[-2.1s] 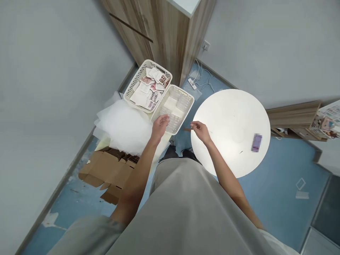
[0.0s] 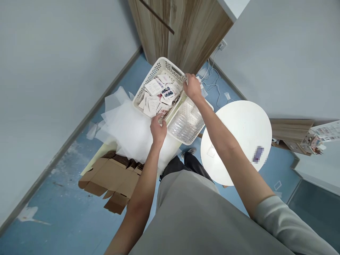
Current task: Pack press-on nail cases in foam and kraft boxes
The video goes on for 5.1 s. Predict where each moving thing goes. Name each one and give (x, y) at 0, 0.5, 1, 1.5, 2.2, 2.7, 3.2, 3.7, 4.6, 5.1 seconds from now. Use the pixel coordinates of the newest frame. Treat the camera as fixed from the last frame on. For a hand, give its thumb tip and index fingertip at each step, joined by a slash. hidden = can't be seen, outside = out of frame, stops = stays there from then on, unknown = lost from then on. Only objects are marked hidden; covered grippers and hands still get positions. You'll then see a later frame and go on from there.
card of pink press-on nails: hidden hidden hidden (205, 142) (243, 173) (244, 169) (241, 167) (239, 166) (238, 167) (225, 163)
left hand: (162, 120)/(163, 114) (161, 114)/(160, 108) (165, 111)/(165, 109) (204, 141)/(196, 131) (249, 180)/(238, 165) (252, 178)/(240, 166) (249, 175)/(237, 166) (246, 170)/(237, 165) (245, 174)/(238, 169) (231, 168)/(223, 164)
right hand: (183, 80)/(184, 78) (170, 108)/(170, 102) (185, 129)/(181, 125) (216, 150)/(210, 146) (251, 174)/(245, 166) (250, 174)/(243, 168) (248, 170)/(241, 169) (244, 169)/(238, 168) (238, 166)/(231, 164) (225, 161)/(222, 162)

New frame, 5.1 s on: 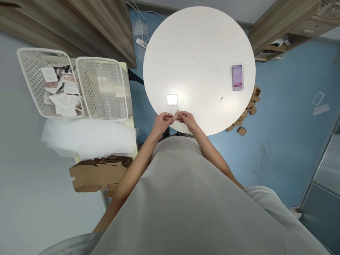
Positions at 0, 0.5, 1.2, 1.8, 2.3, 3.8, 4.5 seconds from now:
card of pink press-on nails: (174, 115) (174, 110) (173, 112) (174, 121) (176, 119) (171, 118) (163, 99)
clear plastic nail case: (172, 105) (172, 105) (173, 107) (175, 116) (176, 117) (171, 118) (163, 99)
left hand: (178, 117)/(172, 118) (171, 114)/(168, 109) (169, 110)/(167, 106) (172, 114)/(172, 112) (171, 112)/(171, 109) (171, 121)/(167, 118) (159, 113)/(157, 109)
right hand: (176, 113)/(177, 115) (179, 110)/(178, 111) (178, 110)/(178, 107) (180, 117)/(179, 114) (182, 114)/(180, 111) (172, 122)/(176, 125) (163, 102)/(167, 106)

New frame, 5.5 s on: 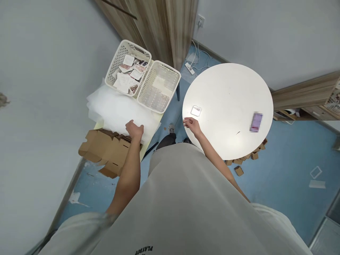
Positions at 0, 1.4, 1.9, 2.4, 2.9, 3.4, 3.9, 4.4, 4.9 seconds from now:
card of pink press-on nails: (196, 111) (196, 111) (198, 111) (199, 110) (201, 109) (199, 112) (206, 126) (204, 126) hidden
clear plastic nail case: (196, 111) (196, 111) (198, 111) (199, 110) (201, 109) (199, 112) (206, 126) (204, 126) hidden
white foam sheet: (125, 115) (143, 119) (196, 112) (215, 123) (210, 122) (209, 125) (211, 124) (210, 124) (206, 117)
left hand: (142, 126)/(133, 120) (156, 128)/(158, 126) (183, 116)/(178, 112) (215, 115)/(212, 112) (198, 113)/(200, 107) (195, 118)/(196, 109) (200, 130)/(205, 121) (199, 130)/(204, 122) (200, 126)/(198, 127)
right hand: (182, 119)/(184, 119) (152, 112)/(154, 119) (219, 120)/(211, 118) (224, 137)/(220, 137) (211, 137)/(210, 139) (214, 136)/(212, 140) (216, 135)/(213, 139) (215, 136)/(213, 137) (200, 133)/(197, 133)

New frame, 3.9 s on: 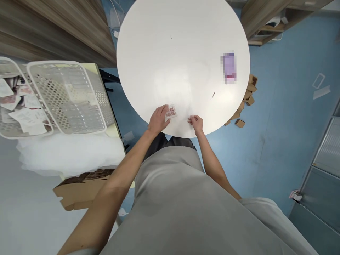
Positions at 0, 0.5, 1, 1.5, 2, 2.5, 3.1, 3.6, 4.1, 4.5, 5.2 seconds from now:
white foam sheet: (178, 103) (176, 105) (166, 99) (166, 100) (168, 99) (172, 100) (170, 100) (170, 101) (169, 101) (170, 99) (168, 94)
left hand: (169, 119)/(168, 105) (169, 118)/(169, 105) (166, 113)/(166, 116) (164, 114)/(163, 114) (162, 112)/(160, 110) (165, 110)/(165, 112) (163, 114)/(165, 115) (162, 115)/(162, 113) (166, 115)/(171, 110) (165, 118)/(169, 109) (164, 104)/(164, 105)
right hand: (191, 113)/(190, 118) (189, 115)/(188, 117) (170, 123)/(167, 123) (173, 113)/(176, 111) unknown

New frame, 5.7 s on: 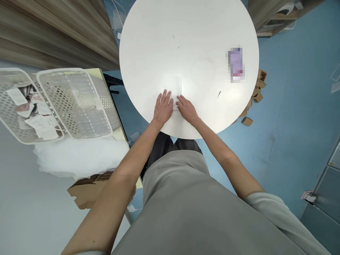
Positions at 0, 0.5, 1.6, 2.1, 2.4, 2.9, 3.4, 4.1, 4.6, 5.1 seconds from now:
white foam sheet: (173, 95) (173, 96) (173, 94) (174, 94) (173, 94) (167, 100) (144, 88) (144, 86) (150, 85) (150, 85)
kraft cardboard box blank: (88, 194) (88, 194) (88, 194) (88, 194) (88, 194) (88, 194) (88, 194) (88, 194) (88, 194) (101, 200)
left hand: (174, 104)/(176, 95) (174, 111)/(176, 98) (170, 97)/(167, 99) (177, 105)/(176, 95) (175, 103)/(176, 94) (164, 103)/(163, 96) (138, 85)/(139, 85) (139, 91)/(138, 89) (141, 164)/(140, 163) (131, 188)/(127, 186)
right hand: (177, 106)/(173, 102) (176, 110)/(175, 103) (175, 93)/(180, 96) (176, 94)/(180, 97) (179, 100)/(182, 102) (167, 98)/(171, 99) (143, 84)/(148, 82) (147, 85)/(147, 82) (149, 138)/(148, 138) (149, 167)/(149, 165)

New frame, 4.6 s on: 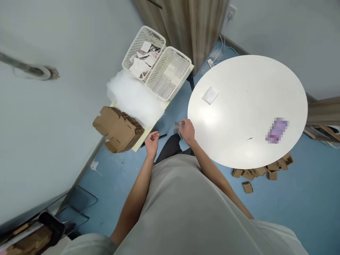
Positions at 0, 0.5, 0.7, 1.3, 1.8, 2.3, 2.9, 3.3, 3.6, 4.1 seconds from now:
kraft cardboard box blank: (115, 129) (111, 131) (111, 130) (111, 128) (104, 129) (136, 99) (229, 126) (228, 123) stops
left hand: (159, 133)/(158, 132) (133, 143)/(132, 139) (130, 144)/(127, 139) (126, 141)/(128, 137) (114, 144)/(115, 140) (146, 140)/(151, 127) (209, 137)/(221, 137) (210, 138)/(215, 136) (204, 131)/(211, 124) (204, 127)/(211, 115)
right hand: (181, 123)/(180, 122) (163, 139)/(163, 139) (161, 149)/(160, 150) (159, 151)/(158, 151) (160, 153)/(160, 153) (178, 137)/(177, 136) (238, 144)/(234, 143) (231, 140)/(230, 137) (230, 126)/(235, 124) (215, 135)/(230, 125)

